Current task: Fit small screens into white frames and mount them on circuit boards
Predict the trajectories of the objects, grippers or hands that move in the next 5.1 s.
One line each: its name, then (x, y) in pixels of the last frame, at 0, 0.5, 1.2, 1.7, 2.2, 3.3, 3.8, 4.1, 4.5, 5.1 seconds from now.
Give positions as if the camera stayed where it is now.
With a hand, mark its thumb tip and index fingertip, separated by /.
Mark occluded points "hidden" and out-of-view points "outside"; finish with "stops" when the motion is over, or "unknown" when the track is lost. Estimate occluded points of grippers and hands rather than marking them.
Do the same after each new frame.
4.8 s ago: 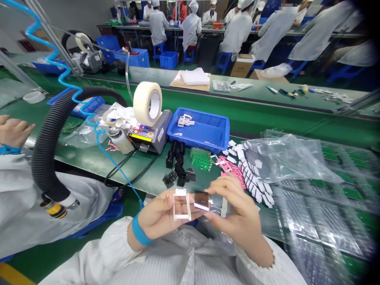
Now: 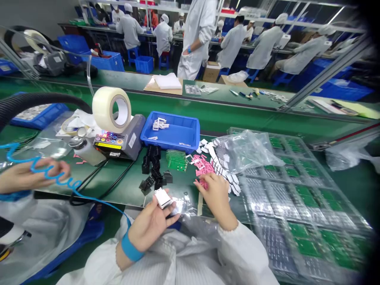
white plastic frame: (163, 199) (161, 202) (153, 205) (153, 198) (157, 218) (72, 217) (120, 208) (121, 209) (125, 207) (173, 221)
small dark screen: hidden hidden hidden hidden hidden (72, 216) (120, 208) (121, 209) (126, 206) hidden
white backlight sheet: (163, 197) (161, 202) (153, 205) (153, 198) hidden hidden hidden hidden hidden (173, 221)
pink connector strip: hidden (176, 203) (153, 217) (159, 204) hidden hidden hidden hidden hidden hidden
piece of clear tape: hidden hidden hidden hidden hidden (110, 157) (120, 208) (122, 208) hidden hidden
left hand: (157, 193)/(166, 190) (154, 200)/(165, 191) (146, 201)/(159, 194) (146, 197)/(157, 186) (149, 222)/(162, 211) (66, 222)/(69, 208) (115, 213)/(126, 198) (113, 215)/(125, 197) (125, 210)/(128, 203) (166, 214)/(171, 205)
right hand: (195, 181)/(197, 181) (183, 195)/(181, 200) (157, 211)/(154, 215) (156, 205)/(159, 199) (160, 216)/(159, 214) (111, 154)/(112, 161) (121, 204)/(122, 212) (130, 197)/(130, 205) (126, 206)/(122, 187) (199, 255)/(191, 234)

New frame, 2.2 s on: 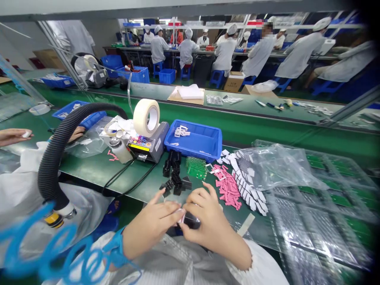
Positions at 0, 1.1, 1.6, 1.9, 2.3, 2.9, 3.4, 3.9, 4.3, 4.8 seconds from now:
white plastic frame: (181, 219) (104, 204) (152, 202) (154, 202) (156, 201) (197, 225) (199, 223) (215, 234) (191, 218) (168, 228)
small dark screen: hidden (104, 204) (152, 202) (154, 202) (157, 201) hidden hidden hidden hidden hidden
white backlight sheet: hidden hidden hidden hidden hidden (197, 225) (199, 222) (215, 233) (191, 217) (169, 228)
pink connector strip: hidden hidden hidden hidden hidden hidden (198, 231) (217, 246) (194, 228) (164, 230)
green circuit board: hidden hidden hidden hidden hidden outside outside (343, 274) (194, 201) (170, 209)
piece of clear tape: hidden (140, 157) (154, 201) (155, 202) hidden hidden hidden hidden hidden hidden
left hand: (173, 221)/(186, 213) (99, 208)/(102, 197) (149, 204)/(156, 195) (149, 206)/(156, 193) (156, 205)/(157, 199) (189, 218)/(193, 210) (202, 220)/(206, 208) (210, 222)/(218, 218) (188, 207)/(196, 202) (173, 207)/(183, 214)
right hand: (183, 218)/(183, 215) (142, 155)/(142, 161) (155, 198)/(155, 205) (161, 193)/(162, 200) (158, 201)/(155, 184) (227, 260)/(218, 240) outside (334, 256)/(332, 239) (206, 219)/(195, 212) (196, 217)/(192, 227)

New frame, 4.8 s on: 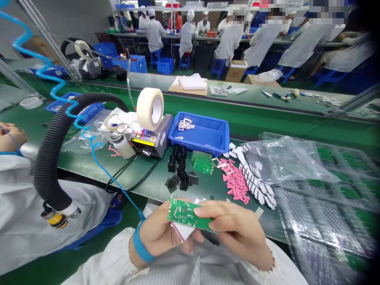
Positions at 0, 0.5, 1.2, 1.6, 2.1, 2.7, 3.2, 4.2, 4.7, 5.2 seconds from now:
green circuit board: (190, 215) (186, 229) (189, 187) (239, 116) (245, 122) (254, 130) (254, 130) hidden hidden hidden
white plastic frame: hidden hidden hidden hidden hidden (213, 190) (181, 220) (71, 225) (120, 263) (190, 270)
small dark screen: hidden hidden hidden hidden hidden hidden hidden (81, 213) (152, 252) (202, 233)
left hand: (186, 208)/(198, 215) (180, 206)/(190, 222) (185, 193)/(191, 184) (178, 179)/(183, 174) (161, 192)/(162, 189) (185, 201)/(197, 206) (182, 217)/(186, 202) (74, 220)/(72, 216) (109, 263)/(137, 244) (183, 279)/(200, 257)
right hand: (215, 220)/(213, 232) (207, 224)/(209, 236) (187, 202)/(189, 188) (236, 131)/(236, 127) (234, 127)/(238, 128) (214, 183)/(212, 187) (194, 184)/(191, 175) (73, 221)/(69, 220) (136, 272)/(138, 238) (213, 224)/(211, 225)

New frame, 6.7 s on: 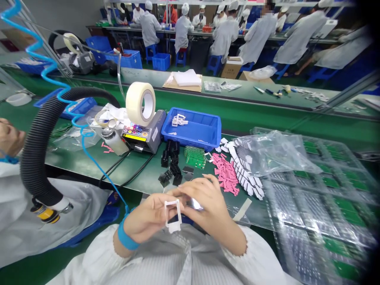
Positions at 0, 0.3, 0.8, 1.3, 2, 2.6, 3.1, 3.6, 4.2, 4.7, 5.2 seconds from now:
white plastic frame: (173, 215) (165, 224) (176, 243) (178, 236) (157, 193) (174, 206) (179, 190) (179, 186) (175, 194) (172, 207) (180, 214)
small dark screen: (181, 201) (186, 207) (187, 209) (186, 206) (170, 183) (190, 193) (179, 189) (179, 186) (175, 194) (172, 205) (180, 213)
white backlight sheet: hidden hidden hidden hidden hidden hidden hidden hidden (226, 140) (195, 194) (187, 199)
left hand: (170, 214)/(182, 214) (156, 215)/(177, 220) (172, 259)/(193, 234) (173, 266)/(191, 230) (152, 188)/(168, 188) (170, 202)/(184, 192) (181, 196)/(176, 185) (182, 191)/(175, 184) (171, 190)/(179, 185) (167, 200)/(181, 197) (175, 212)/(188, 206)
right hand: (180, 203)/(178, 193) (191, 228)/(183, 196) (195, 198)/(195, 205) (193, 195)/(194, 204) (191, 195)/(193, 205) (194, 198)/(194, 186) (179, 195)/(187, 191) (177, 191)/(189, 183) (219, 144)/(223, 143) (198, 191)/(186, 185) (191, 192)/(181, 187)

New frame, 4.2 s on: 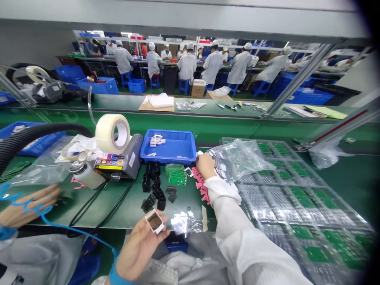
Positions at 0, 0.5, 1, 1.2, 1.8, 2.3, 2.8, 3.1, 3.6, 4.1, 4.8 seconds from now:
white plastic frame: (155, 222) (150, 240) (159, 247) (162, 250) (140, 228) (157, 256) (168, 259) (169, 263) (167, 243) (163, 231) (153, 247)
small dark screen: (155, 222) (150, 238) (158, 245) (162, 248) (140, 227) (157, 253) (165, 252) hidden hidden hidden hidden
white backlight sheet: (200, 154) (172, 218) (164, 227) (166, 225) (151, 213) (177, 239) (174, 255) (170, 261) (167, 243) (163, 232) (153, 248)
pink connector strip: hidden hidden hidden hidden hidden hidden hidden hidden (194, 181) (179, 210) (151, 235)
thin craft knife: hidden hidden (178, 225) (178, 221) (184, 219) hidden hidden hidden hidden hidden hidden
left hand: (151, 219)/(159, 210) (144, 234)/(160, 226) (151, 246)/(167, 234) (155, 250)/(170, 237) (134, 228)/(149, 220) (148, 249)/(171, 247) (160, 240)/(181, 257) (163, 247)/(180, 261) (159, 241)/(177, 231) (156, 231)/(171, 218) (150, 241)/(163, 246)
right hand: (195, 158)/(198, 157) (174, 214)/(164, 210) (169, 217)/(158, 213) (169, 216)/(160, 210) (176, 217)/(177, 224) (186, 238)/(171, 229) (182, 261)/(172, 262) (176, 279)/(166, 275) (195, 183)/(197, 186) (183, 202)/(181, 207) (150, 232)/(146, 225)

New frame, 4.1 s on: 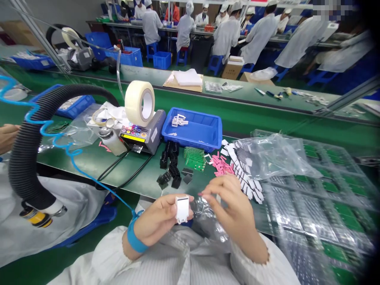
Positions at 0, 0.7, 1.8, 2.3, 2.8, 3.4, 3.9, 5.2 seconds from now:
white plastic frame: (182, 209) (172, 221) (109, 206) (74, 211) (117, 188) (123, 187) (155, 194) (167, 203)
small dark screen: hidden hidden hidden (73, 211) (117, 188) (123, 187) (155, 194) hidden
white backlight sheet: (182, 210) (172, 222) (109, 206) hidden hidden hidden hidden (167, 203)
pink connector strip: (200, 194) (171, 209) hidden hidden hidden hidden hidden hidden
piece of clear tape: hidden hidden hidden (141, 149) (140, 150) (124, 173) (157, 195) hidden
left hand: (177, 207)/(190, 199) (171, 215)/(181, 222) (105, 213)/(107, 203) (71, 217)/(72, 205) (113, 190)/(114, 185) (121, 187)/(123, 183) (149, 195)/(165, 186) (162, 201)/(170, 195)
right hand: (206, 187)/(202, 192) (171, 207)/(166, 199) (111, 204)/(111, 199) (145, 150)/(145, 156) (142, 149)/(140, 153) (127, 167)/(132, 172) (162, 192)/(162, 200) (179, 215)/(172, 219)

